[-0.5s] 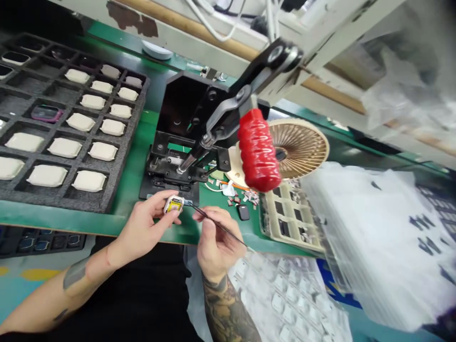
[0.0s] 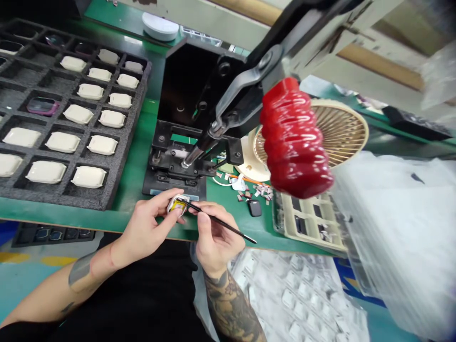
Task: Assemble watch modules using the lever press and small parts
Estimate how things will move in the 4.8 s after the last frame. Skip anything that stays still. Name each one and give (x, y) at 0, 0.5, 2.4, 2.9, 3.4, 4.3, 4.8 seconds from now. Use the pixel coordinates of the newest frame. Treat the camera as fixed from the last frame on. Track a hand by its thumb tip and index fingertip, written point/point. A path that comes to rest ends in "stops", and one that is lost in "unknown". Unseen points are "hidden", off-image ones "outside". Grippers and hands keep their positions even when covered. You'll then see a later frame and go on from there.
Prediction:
beige watch module: (178, 204) (176, 202) hidden (188, 222) (182, 216) (177, 211) (176, 206)
black tweezers: (219, 221) (227, 223) (221, 210) stops
right hand: (199, 213)/(201, 209) (213, 219)/(213, 214) (342, 231)/(333, 218) (257, 220)/(260, 219) (192, 221)/(192, 214) (185, 235)/(193, 218) (251, 268)/(258, 259)

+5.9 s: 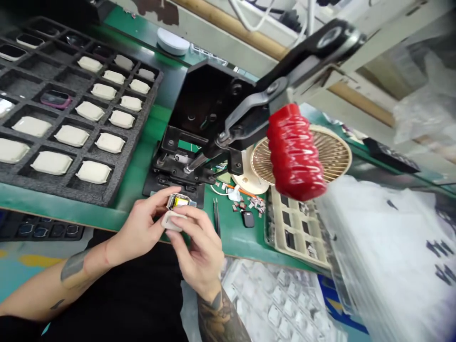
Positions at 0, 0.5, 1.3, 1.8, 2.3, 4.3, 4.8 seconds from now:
beige watch module: (179, 201) (179, 207) (183, 216) (173, 199) (172, 212) hidden hidden
beige watch module: hidden hidden hidden hidden (180, 175) (75, 80) (71, 80)
beige watch back cover: (172, 220) (179, 206) (183, 214) (173, 199) (172, 212) hidden hidden
left hand: (177, 214)/(182, 189) (176, 217)/(183, 189) (178, 217)/(187, 207) (175, 199)/(174, 184) (176, 222)/(172, 205) (78, 83)/(75, 76) (61, 100)/(68, 100)
right hand: (174, 229)/(170, 219) (180, 215)/(178, 202) (189, 218)/(183, 212) unknown

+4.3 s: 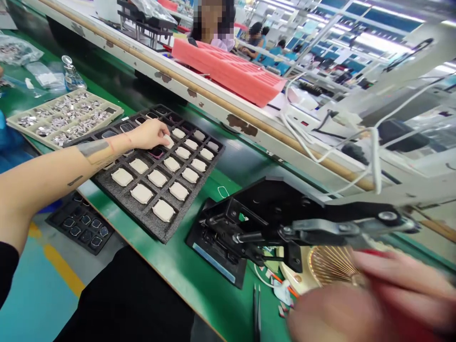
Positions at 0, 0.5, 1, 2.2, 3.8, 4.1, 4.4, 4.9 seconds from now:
purple watch module: (156, 152) (159, 151) hidden (220, 270) hidden (221, 286) (221, 289) (231, 305)
black tweezers: (256, 312) (256, 312) outside (266, 323) (255, 327) stops
small silver component: hidden hidden hidden hidden hidden hidden outside (256, 297)
left hand: (169, 142)/(167, 137) (156, 151)/(157, 150) unknown

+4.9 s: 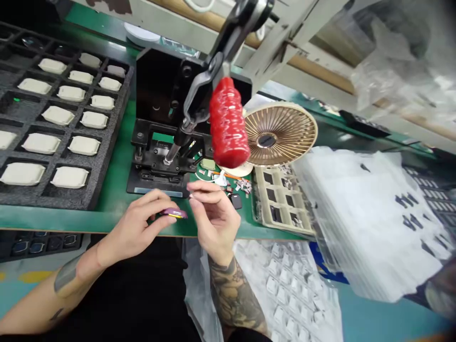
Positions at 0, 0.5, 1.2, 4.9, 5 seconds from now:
purple watch module: (175, 213) (170, 220) (162, 208) (224, 285) (270, 305)
stack of plastic trays with white sheets: (374, 217) (374, 217) (374, 217) (417, 202) (420, 205)
small silver component: (191, 195) (177, 204) hidden (222, 217) (222, 217)
left hand: (174, 216)/(182, 214) (172, 222)/(180, 224) (168, 210)/(171, 208) (229, 290)/(235, 284) (301, 339)/(285, 330)
right hand: (192, 199)/(192, 200) (176, 206)/(181, 210) (158, 225)/(168, 195) (398, 232)/(399, 224) (403, 232)/(403, 224)

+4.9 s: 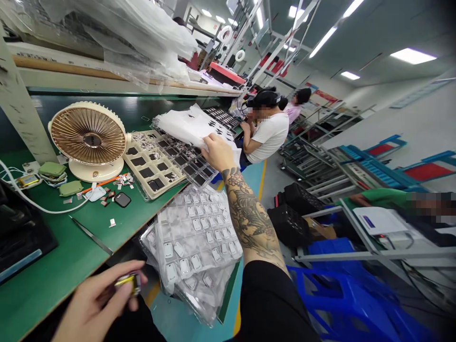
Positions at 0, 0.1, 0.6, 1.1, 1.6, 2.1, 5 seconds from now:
purple watch module: (128, 282) (162, 257) (150, 258) (138, 259) (125, 260) (30, 274) hidden
stack of plastic trays with white sheets: (196, 130) (197, 131) (197, 135) (197, 139) (193, 141) (193, 141) (191, 135)
clear tray of black parts: (189, 161) (189, 161) (185, 162) (163, 168) stops
left hand: (131, 283)/(141, 268) (180, 260)/(179, 262) (205, 183)/(204, 186) (186, 199)/(184, 210) (129, 264)/(137, 250) (34, 274)/(36, 258) unknown
right hand: (203, 149)/(202, 144) (204, 148)/(203, 143) (202, 152)/(200, 149) (193, 157)/(193, 154) (177, 173)/(175, 167) (157, 182)/(152, 175) (198, 162)/(199, 153)

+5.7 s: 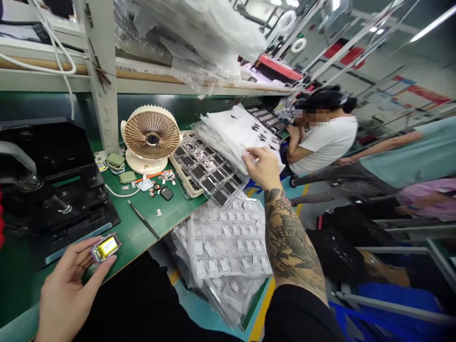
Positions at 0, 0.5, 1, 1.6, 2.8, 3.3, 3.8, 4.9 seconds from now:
beige watch module: hidden hidden hidden hidden hidden hidden (54, 220) (103, 220)
purple watch module: (106, 247) (106, 255) (94, 257) (89, 251) (84, 256) (80, 250) (80, 259) hidden
beige watch back cover: hidden hidden hidden hidden hidden hidden (54, 220) (103, 220)
purple watch back cover: hidden hidden hidden (185, 231) (84, 255) (80, 250) (79, 258) hidden
stack of plastic trays with white sheets: (241, 138) (231, 154) stops
left hand: (109, 254)/(98, 239) (111, 265)/(101, 242) (102, 260)/(86, 240) (94, 256)/(90, 237) (81, 259)/(88, 246) (76, 251)/(81, 233) (86, 265)/(76, 248) (67, 225)/(81, 213)
right hand: (245, 155)/(245, 150) (186, 240)/(189, 228) (184, 234)/(184, 232) (189, 235)/(184, 226) (92, 253)/(87, 250) (74, 216)/(81, 174) (14, 190)/outside (121, 220)/(93, 211)

